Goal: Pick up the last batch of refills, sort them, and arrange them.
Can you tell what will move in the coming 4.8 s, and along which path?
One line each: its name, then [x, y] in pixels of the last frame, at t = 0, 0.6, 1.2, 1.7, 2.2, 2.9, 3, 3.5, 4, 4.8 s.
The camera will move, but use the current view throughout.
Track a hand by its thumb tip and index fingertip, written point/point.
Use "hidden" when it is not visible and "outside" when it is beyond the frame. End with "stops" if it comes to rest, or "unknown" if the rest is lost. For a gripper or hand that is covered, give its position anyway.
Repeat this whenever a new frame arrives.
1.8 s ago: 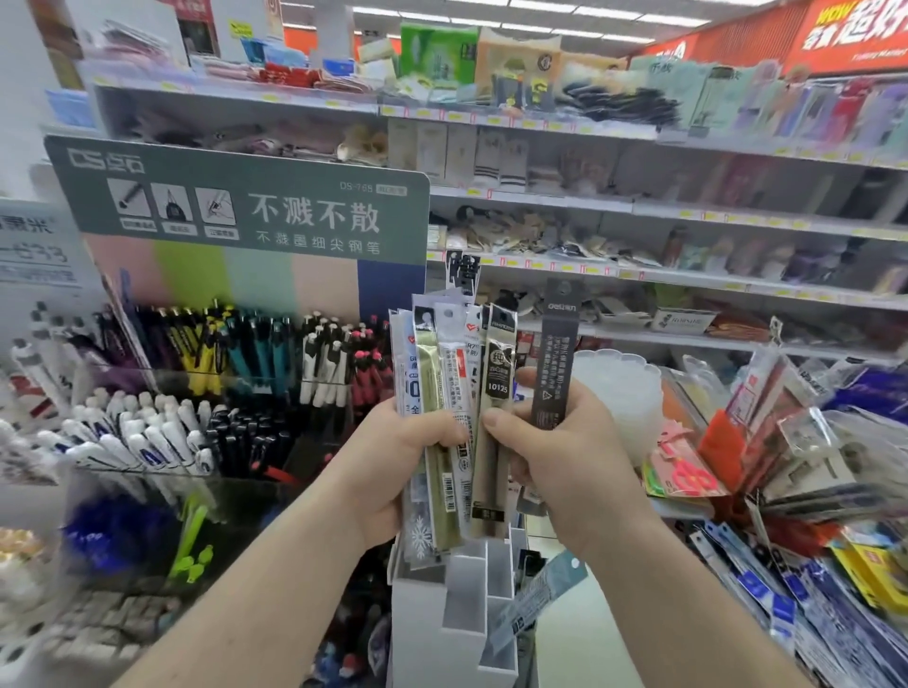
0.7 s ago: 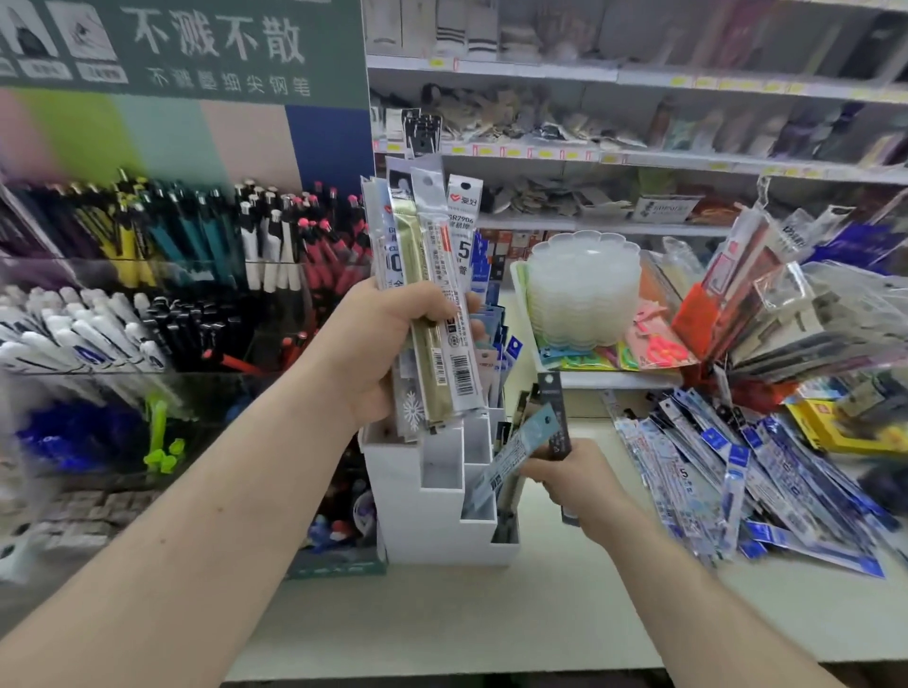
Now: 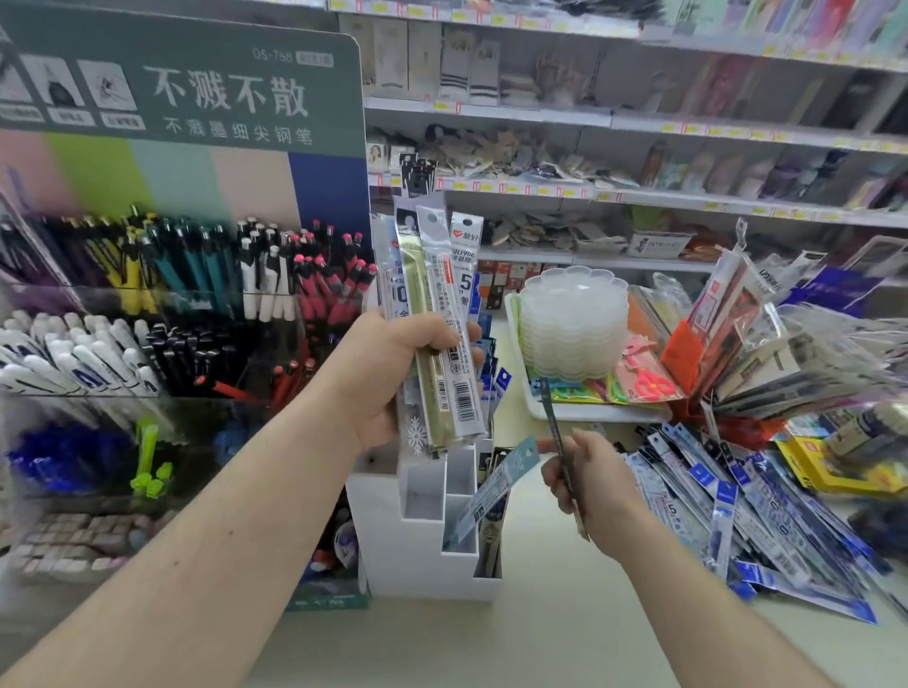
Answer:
bundle of assorted refill packs: [430, 326] [371, 325] [369, 341] [351, 340] [345, 331] [453, 313] [470, 310] [481, 301] [424, 286] [396, 289]
dark grey Deli refill pack: [563, 458] [585, 347] [507, 387] [530, 359] [430, 458] stops
white refill pack with red label: [453, 319] [396, 312] [396, 328] [375, 327] [373, 319] [500, 306] [519, 304] [581, 249] [566, 241] [528, 230]
black and gold refill pack: [426, 329] [368, 321] [369, 336] [346, 336] [345, 328] [469, 312] [488, 312] [515, 298] [525, 284] [505, 280]
lavender refill pack: hidden hidden hidden hidden hidden hidden hidden hidden [449, 268] [471, 256]
light blue 0.5 refill pack: hidden hidden hidden hidden hidden [442, 313] [459, 311] [484, 301] [417, 286] [404, 283]
left hand: [453, 344]/[468, 314] [399, 328]/[415, 295] [400, 342]/[421, 316] [375, 343]/[396, 319] [375, 340]/[396, 316] [497, 336]/[510, 278] [503, 330]/[518, 281] [516, 326]/[527, 278] [455, 308]/[456, 273] [427, 290]/[429, 268]
right hand: [562, 435]/[534, 455] [577, 351]/[575, 348] [496, 404]/[502, 400] [525, 370]/[523, 370] [421, 471]/[428, 479] [463, 289]/[471, 282] [487, 283]/[487, 279] [511, 280]/[527, 277] [492, 267]/[508, 265] [461, 247]/[464, 264]

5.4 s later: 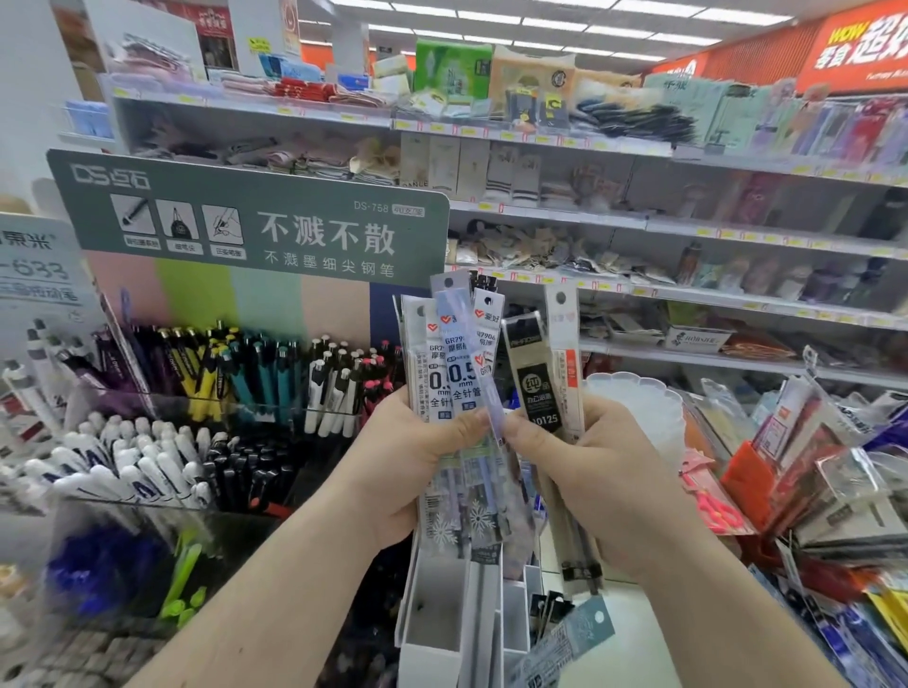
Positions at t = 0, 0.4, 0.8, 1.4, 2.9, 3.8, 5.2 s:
bundle of assorted refill packs: [454, 418] [450, 427] [465, 439] [465, 433] [481, 433] [446, 428] [461, 438]
white refill pack with red label: [570, 397] [627, 399] [710, 556] [632, 645] [648, 597] [652, 546] [517, 452]
black and gold refill pack: [550, 451] [602, 474] [651, 618] [592, 657] [606, 640] [552, 683] hidden
lavender refill pack: [497, 433] [553, 415] [626, 535] [528, 641] [521, 641] [521, 641] hidden
light blue 0.5 refill pack: [465, 411] [461, 418] [477, 427] [478, 422] [493, 419] [457, 416] [473, 426]
white 0.5 refill pack: [431, 426] [424, 438] [440, 448] [442, 442] [457, 443] [422, 444] [435, 451]
white 0.5 refill pack: [485, 397] [475, 414] [487, 426] [482, 419] [496, 417] [465, 411] [495, 416]
left hand: [491, 420]/[494, 395] [496, 431]/[485, 406] [504, 451]/[500, 424] [507, 443]/[505, 426] [522, 443]/[520, 425] [485, 433]/[487, 413] [506, 443]/[491, 413]
right hand: [497, 418]/[503, 436] [536, 425]/[546, 418] [603, 545]/[623, 565] [540, 627]/[557, 640] [597, 617]/[602, 620] [647, 507]/[596, 510] [482, 472]/[508, 425]

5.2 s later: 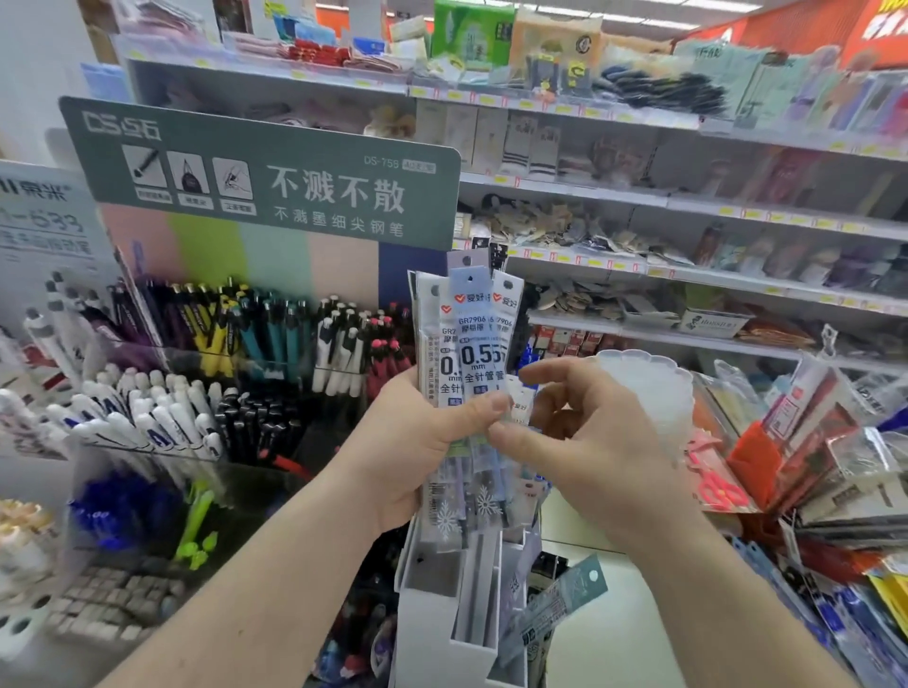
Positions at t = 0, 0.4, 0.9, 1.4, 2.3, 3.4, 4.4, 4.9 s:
bundle of assorted refill packs: [465, 397] [465, 420] [462, 413] [429, 381] [385, 375] [413, 396] [375, 378] [440, 393]
light blue 0.5 refill pack: [478, 386] [514, 406] [513, 401] [516, 370] [462, 396] hidden hidden hidden
white 0.5 refill pack: [440, 409] [454, 420] [460, 416] [419, 387] [372, 382] [505, 386] [474, 371] hidden
white 0.5 refill pack: [501, 376] [488, 402] [493, 399] [457, 367] [411, 355] [462, 380] [465, 371] hidden
cream 0.5 cartoon refill pack: hidden hidden hidden hidden hidden [403, 403] [358, 389] [427, 399]
black and gold refill pack: hidden hidden hidden hidden hidden [435, 374] [398, 373] [467, 392]
left hand: [510, 402]/[497, 375] [508, 432]/[516, 396] [508, 408]/[502, 378] [467, 393]/[461, 364] [427, 375]/[413, 348] [467, 407]/[460, 371] [418, 382]/[409, 355] [487, 412]/[474, 369]
right hand: [485, 429]/[513, 384] [495, 432]/[507, 406] [494, 444]/[510, 408] [506, 361]/[509, 368] [454, 399]/[463, 397] [490, 360]/[494, 368] [456, 372]/[466, 377] [433, 360]/[486, 369]

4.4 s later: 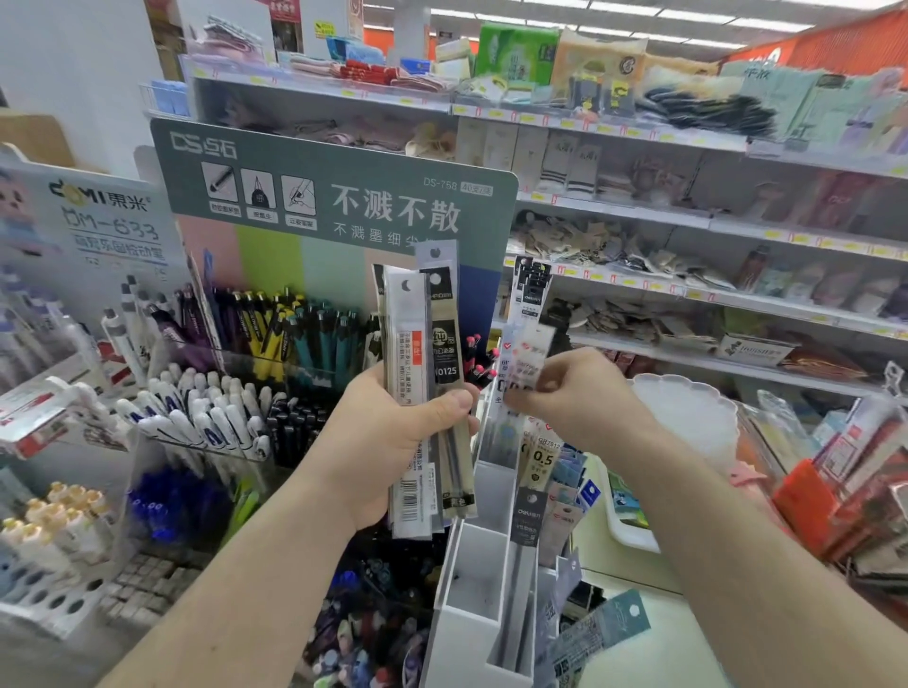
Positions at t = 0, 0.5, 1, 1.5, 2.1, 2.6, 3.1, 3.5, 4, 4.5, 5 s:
bundle of assorted refill packs: [426, 394] [487, 412] [535, 437] [509, 413] [446, 407] [451, 411] [480, 425] [451, 414] [457, 409] [485, 422] [514, 434]
cream 0.5 cartoon refill pack: [410, 404] [477, 418] [580, 436] [653, 412] [643, 397] [538, 462] stops
dark grey Deli refill pack: hidden hidden [544, 438] [530, 408] [464, 394] [474, 401] [526, 419] [605, 425] [575, 501] [534, 579] [534, 579]
black and gold refill pack: [448, 390] [515, 413] hidden hidden hidden hidden [499, 426] [489, 413] [495, 410] [526, 426] [693, 449]
clear and blue Deli refill pack: hidden hidden [509, 430] [492, 424] [431, 415] [440, 418] [477, 432] [448, 423] [455, 418] [482, 427] [515, 442]
left hand: [470, 402]/[457, 373] [535, 435]/[521, 390] [586, 458]/[573, 406] [551, 433]/[535, 396] [488, 417]/[475, 380] [498, 427]/[485, 389] [529, 440]/[514, 394] [495, 428]/[482, 390] [499, 421]/[492, 383] [528, 435]/[522, 394] [566, 454]/[555, 422]
right hand: [499, 391]/[509, 396] [487, 380]/[538, 392] [556, 400]/[580, 404] [650, 372]/[648, 378] [651, 372]/[632, 365] [527, 480]/[527, 477] [504, 388]/[514, 397] [619, 361]/[563, 380] [583, 474]/[587, 475] [551, 491]/[577, 504] [676, 424]/[682, 445]

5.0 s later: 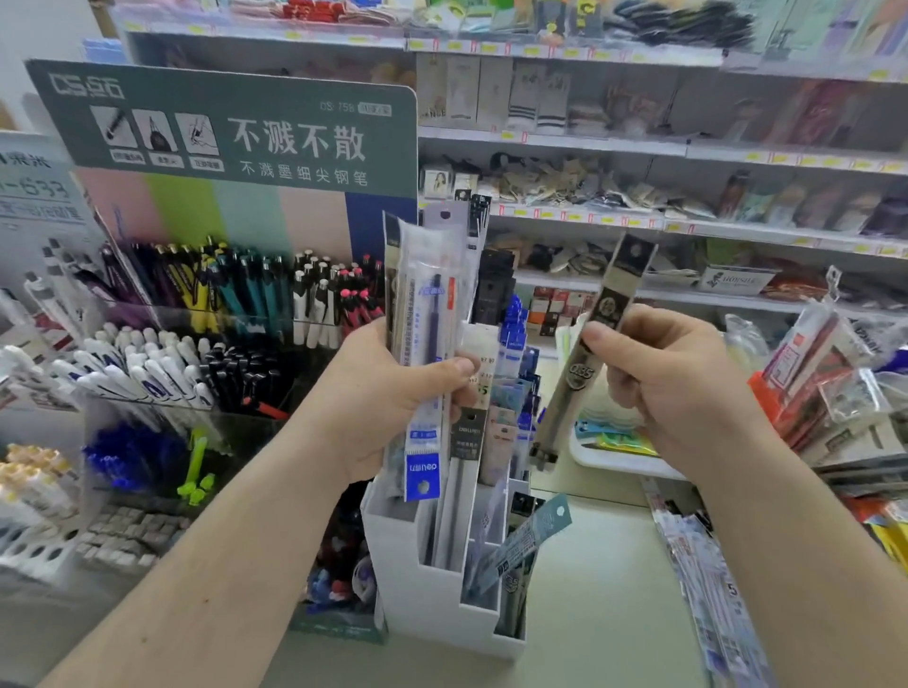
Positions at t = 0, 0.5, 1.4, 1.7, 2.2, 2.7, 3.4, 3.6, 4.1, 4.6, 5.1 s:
bundle of assorted refill packs: [423, 355] [480, 369] [505, 384] [514, 370] [465, 344] [481, 356] [457, 370] [456, 371] [475, 373] [472, 370] [469, 362]
black and gold refill pack: [590, 352] [587, 478] [523, 566] [523, 566] [523, 566] [523, 566] [523, 566] [523, 566] [523, 566] hidden hidden
clear and blue Deli refill pack: [424, 362] [481, 380] [504, 388] [517, 384] [598, 348] [651, 393] [528, 446] [532, 441] hidden hidden hidden
white 0.5 refill pack with red label: hidden hidden hidden hidden [477, 341] [491, 352] [470, 364] [469, 363] [500, 356] [568, 333] [590, 331]
cream 0.5 cartoon refill pack: hidden hidden hidden hidden [449, 344] [464, 359] [444, 379] [445, 378] [469, 371] [490, 368] [547, 358]
left hand: [472, 369]/[465, 341] [526, 384]/[511, 354] [549, 392]/[535, 364] [551, 414]/[553, 364] [490, 346]/[490, 322] [507, 356]/[506, 336] [488, 369]/[489, 354] [488, 369]/[489, 354] [514, 383]/[504, 342] [506, 382]/[498, 348] [505, 378]/[488, 349]
right hand: [581, 332]/[590, 353] [585, 453]/[604, 479] [585, 397]/[589, 404] [490, 363]/[544, 338] [588, 292]/[578, 303] [603, 382]/[588, 399] [517, 453]/[528, 449] [534, 438]/[535, 437] [474, 353]/[479, 332] [509, 332]/[519, 320] [537, 314]/[534, 330]

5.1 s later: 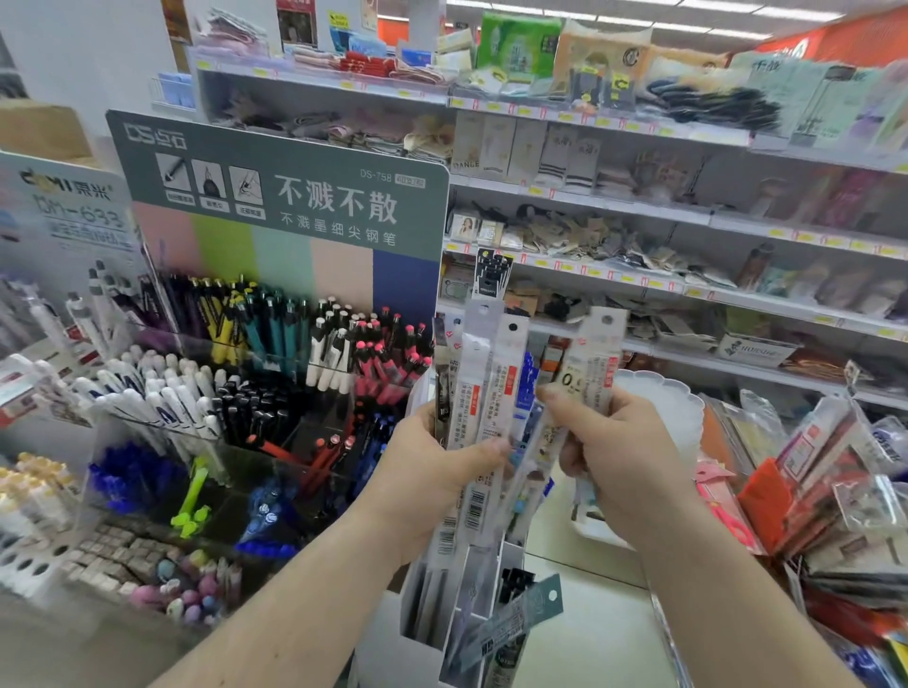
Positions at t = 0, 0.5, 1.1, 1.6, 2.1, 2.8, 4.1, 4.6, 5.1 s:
bundle of assorted refill packs: [472, 426] [466, 420] [451, 411] [449, 394] [435, 389] [430, 403] [390, 400] [327, 388] [335, 393]
white 0.5 refill pack with red label: [596, 411] [567, 407] [563, 400] [556, 402] [587, 375] [558, 391] [540, 399] [572, 338] [474, 350]
cream 0.5 cartoon refill pack: [550, 433] [530, 435] [531, 434] [527, 435] [541, 420] [511, 426] [455, 394] [392, 368] [398, 376]
cream 0.5 cartoon refill pack: [495, 426] [495, 413] [497, 407] [486, 401] [482, 403] [475, 415] [439, 389] [377, 364] [383, 374]
left hand: [506, 448]/[493, 414] [481, 419]/[487, 388] [486, 405]/[471, 382] [519, 417]/[501, 388] [494, 393]/[480, 390] [495, 418]/[489, 401] [454, 409]/[448, 374] [397, 386]/[392, 349] [405, 394]/[403, 360]
right hand: [544, 388]/[540, 403] [514, 396]/[514, 408] [496, 392]/[492, 397] [494, 386]/[488, 402] [532, 342]/[525, 389] [494, 336]/[488, 377] [538, 381]/[550, 370] [578, 339]/[587, 337] [463, 354]/[468, 374]

